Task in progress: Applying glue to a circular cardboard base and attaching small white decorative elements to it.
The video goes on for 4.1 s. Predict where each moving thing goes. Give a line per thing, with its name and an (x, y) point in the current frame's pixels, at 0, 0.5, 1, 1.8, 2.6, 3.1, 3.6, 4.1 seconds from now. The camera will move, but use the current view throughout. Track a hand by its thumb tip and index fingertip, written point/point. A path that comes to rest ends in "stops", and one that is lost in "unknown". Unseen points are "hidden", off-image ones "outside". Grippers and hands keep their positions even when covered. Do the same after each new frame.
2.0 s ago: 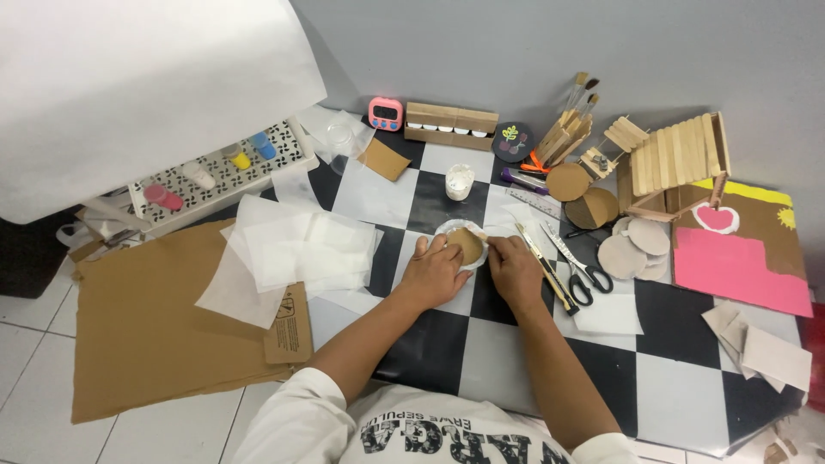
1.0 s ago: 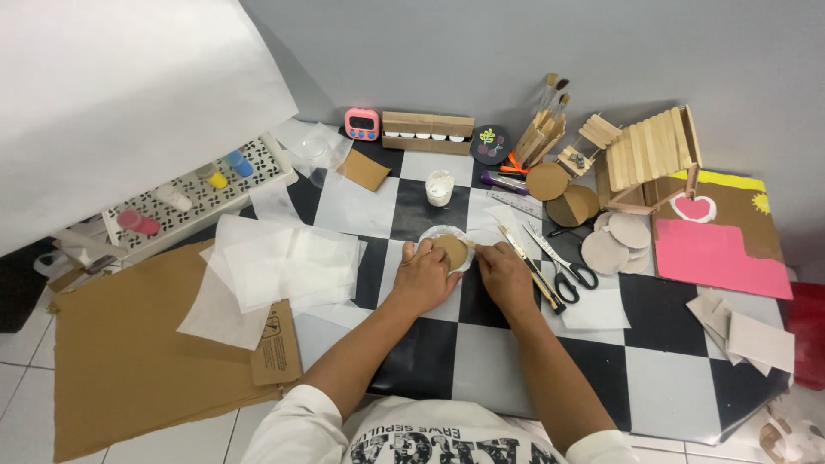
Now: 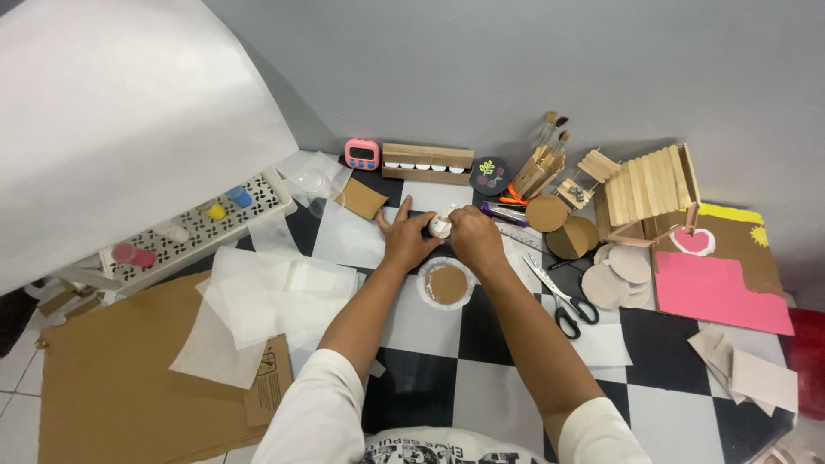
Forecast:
wooden glue spreader stick: (449, 214) (477, 229) (490, 271) (483, 274) (468, 273) (470, 273) (475, 278) (481, 290)
left hand: (441, 242)/(435, 215) (440, 240)/(433, 215) (434, 270)/(438, 263) (450, 300)/(449, 293) stops
right hand: (458, 224)/(454, 225) (494, 235)/(489, 229) (500, 281)/(502, 267) (491, 278)/(491, 272) (486, 275)/(483, 274) (479, 279)/(481, 273) (482, 283)/(486, 277) (491, 297)/(495, 291)

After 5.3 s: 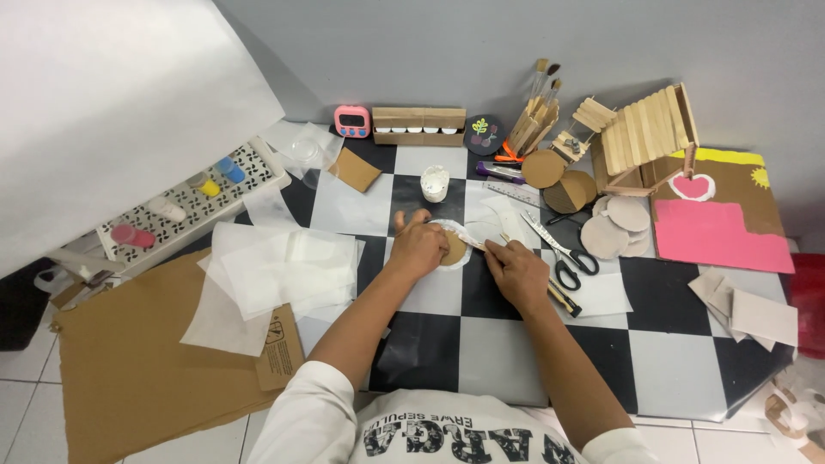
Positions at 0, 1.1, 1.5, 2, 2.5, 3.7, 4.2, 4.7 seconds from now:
wooden glue spreader stick: (474, 242) (477, 253) (473, 242) (467, 267) (471, 268) (474, 259) (471, 263) (471, 246)
right hand: (488, 253)/(488, 243) (490, 263)/(488, 252) (485, 252)/(483, 242) (483, 278)/(481, 268) (490, 277)/(485, 266) (496, 267)/(487, 262) (490, 268)/(480, 263) (490, 260)/(481, 251)

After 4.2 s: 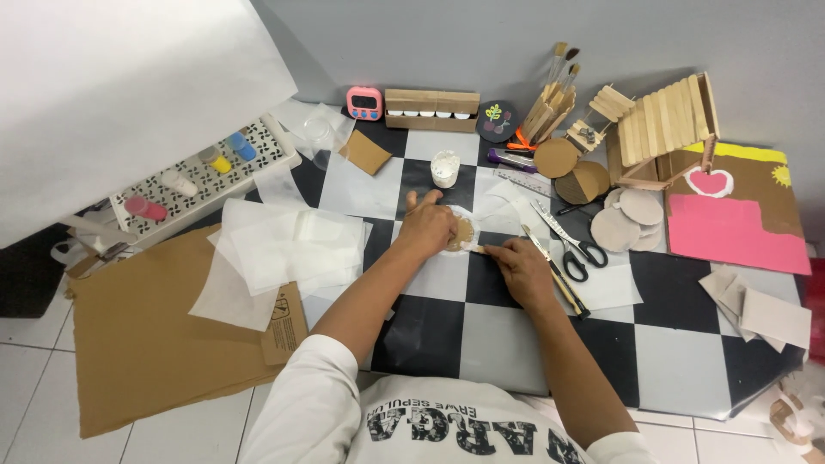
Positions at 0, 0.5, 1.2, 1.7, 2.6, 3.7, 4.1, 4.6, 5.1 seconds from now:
wooden glue spreader stick: (477, 249) (478, 232) (473, 224) (476, 247) (473, 250) (481, 229) (479, 228) (469, 224) (485, 238)
right hand: (496, 255)/(486, 249) (496, 247)/(488, 237) (491, 236)/(481, 228) (497, 251)/(486, 246) (491, 254)/(481, 251) (501, 242)/(492, 235) (497, 240)/(489, 234) (487, 237)/(478, 229) (499, 252)/(492, 246)

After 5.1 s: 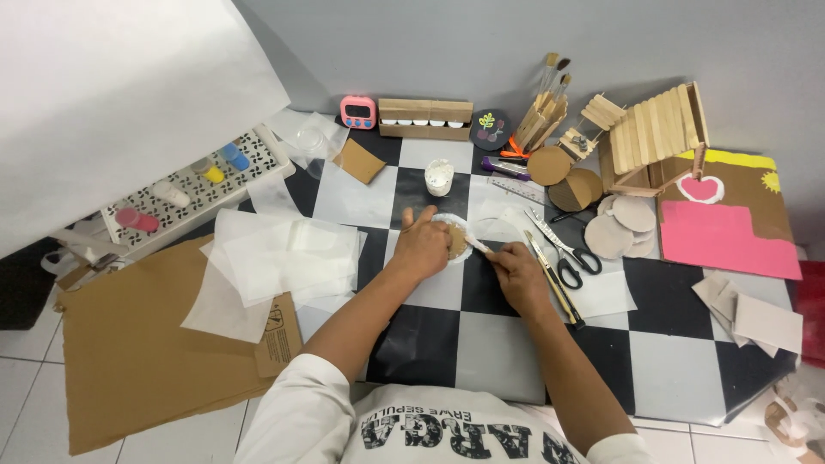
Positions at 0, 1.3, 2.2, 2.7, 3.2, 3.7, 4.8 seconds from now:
wooden glue spreader stick: (480, 246) (451, 229) (448, 178) stops
yellow utility knife: (556, 282) (556, 282) (556, 282) (556, 282) (554, 285) (501, 249) (482, 244)
right hand: (494, 261)/(487, 255) (470, 241)/(461, 238) (492, 162)/(493, 157) (551, 239)/(550, 232) (540, 268)/(548, 262) (506, 250)/(500, 248) (495, 258)/(480, 242)

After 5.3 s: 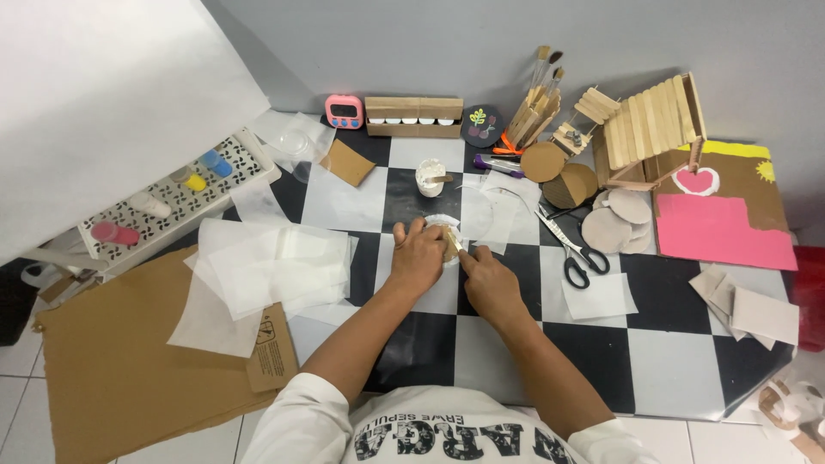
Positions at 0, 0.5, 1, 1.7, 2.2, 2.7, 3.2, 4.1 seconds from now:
yellow utility knife: (462, 253) (481, 262) (466, 264) (497, 290) (475, 282) (460, 269) (455, 280) (481, 294)
right hand: (479, 276)/(462, 253) (486, 269)/(476, 244) (480, 266)/(469, 251) (501, 251)/(494, 240) (489, 243)/(482, 230) (483, 252)/(467, 241) (480, 252)/(468, 244) (496, 248)/(486, 234)

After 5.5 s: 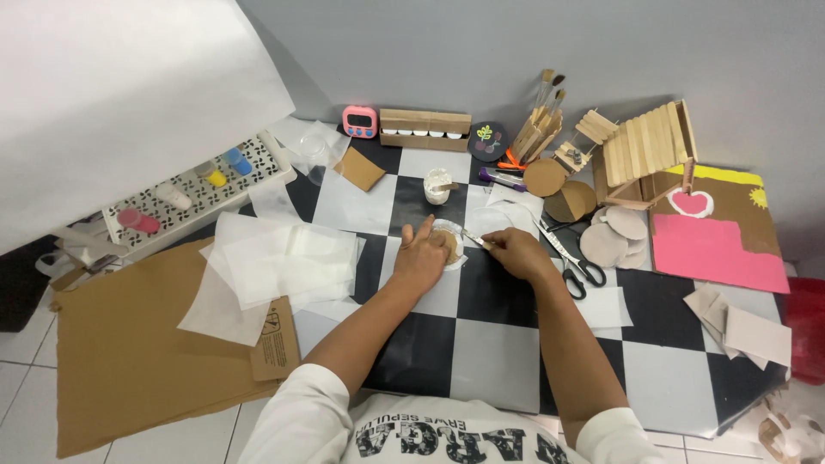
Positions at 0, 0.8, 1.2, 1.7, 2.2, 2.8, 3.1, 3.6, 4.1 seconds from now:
yellow utility knife: (486, 245) (481, 243) (464, 247) (460, 246) (460, 244) (492, 244) (490, 247) (491, 258) (473, 252)
right hand: (494, 251)/(484, 239) (492, 253)/(476, 236) (477, 262)/(468, 251) (476, 266)/(467, 255) (479, 259)/(464, 250) (501, 253)/(490, 235) (495, 259)/(487, 238) (498, 267)/(492, 253) (486, 263)/(473, 250)

